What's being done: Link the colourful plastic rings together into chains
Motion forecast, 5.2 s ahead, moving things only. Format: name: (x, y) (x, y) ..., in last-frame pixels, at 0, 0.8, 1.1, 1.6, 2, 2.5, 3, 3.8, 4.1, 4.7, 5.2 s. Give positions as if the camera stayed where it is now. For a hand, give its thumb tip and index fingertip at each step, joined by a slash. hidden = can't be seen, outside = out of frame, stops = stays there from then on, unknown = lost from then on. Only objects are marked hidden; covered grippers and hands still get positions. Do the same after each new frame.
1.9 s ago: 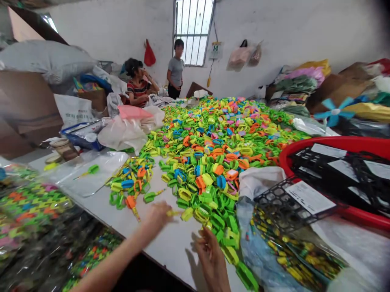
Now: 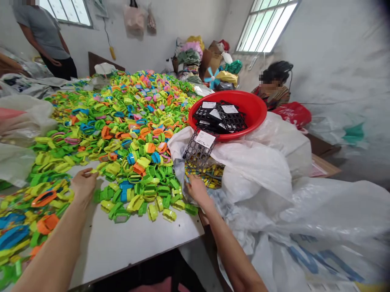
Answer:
yellow plastic ring: hidden (129, 242) (131, 238) (134, 241) (138, 243) (111, 233) hidden hidden hidden hidden hidden
small yellow pencil insert: hidden (175, 192) (164, 199) (146, 231) (146, 234) (125, 226) hidden hidden hidden hidden hidden
green plastic ring: hidden hidden hidden (117, 219) (117, 219) (117, 219) (119, 223) (116, 225) (116, 241) (125, 238) (134, 248)
right hand: (187, 183)/(184, 178) (176, 193)/(174, 186) (166, 205)/(162, 201) (149, 232)/(143, 231) (148, 234)/(143, 235) (152, 226)/(147, 222) (160, 197)/(156, 205) (136, 231)/(134, 232) (132, 234)/(130, 231) (137, 227)/(135, 226) (143, 239)/(141, 246)

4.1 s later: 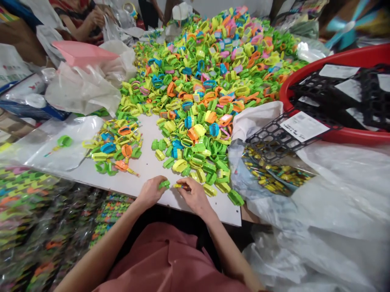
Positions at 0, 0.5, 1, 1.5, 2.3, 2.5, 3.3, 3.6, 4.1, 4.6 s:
green plastic ring: (164, 185) (173, 187) (177, 199) hidden hidden hidden hidden hidden hidden hidden
green plastic ring: hidden hidden hidden hidden (177, 182) (180, 183) (157, 169) (142, 136) stops
small yellow pencil insert: hidden hidden hidden hidden (192, 181) (193, 181) (168, 167) (154, 136) stops
yellow plastic ring: hidden hidden hidden hidden hidden hidden hidden hidden (176, 180) (183, 191)
left hand: (166, 186)/(168, 181) (178, 189)/(177, 187) (179, 198)/(180, 197) (160, 154)/(161, 153) (185, 182)/(184, 178) (185, 185)/(185, 184) (164, 171)/(163, 167) (172, 163)/(183, 168) (178, 182)/(175, 184) (189, 194)/(189, 191)
right hand: (178, 187)/(176, 184) (183, 184)/(182, 183) (186, 196)/(183, 201) (248, 176)/(244, 170) (195, 183)/(193, 181) (191, 183)/(191, 181) (211, 187)/(210, 175) (272, 181)/(265, 176) (260, 176)/(257, 173) (194, 191)/(194, 189)

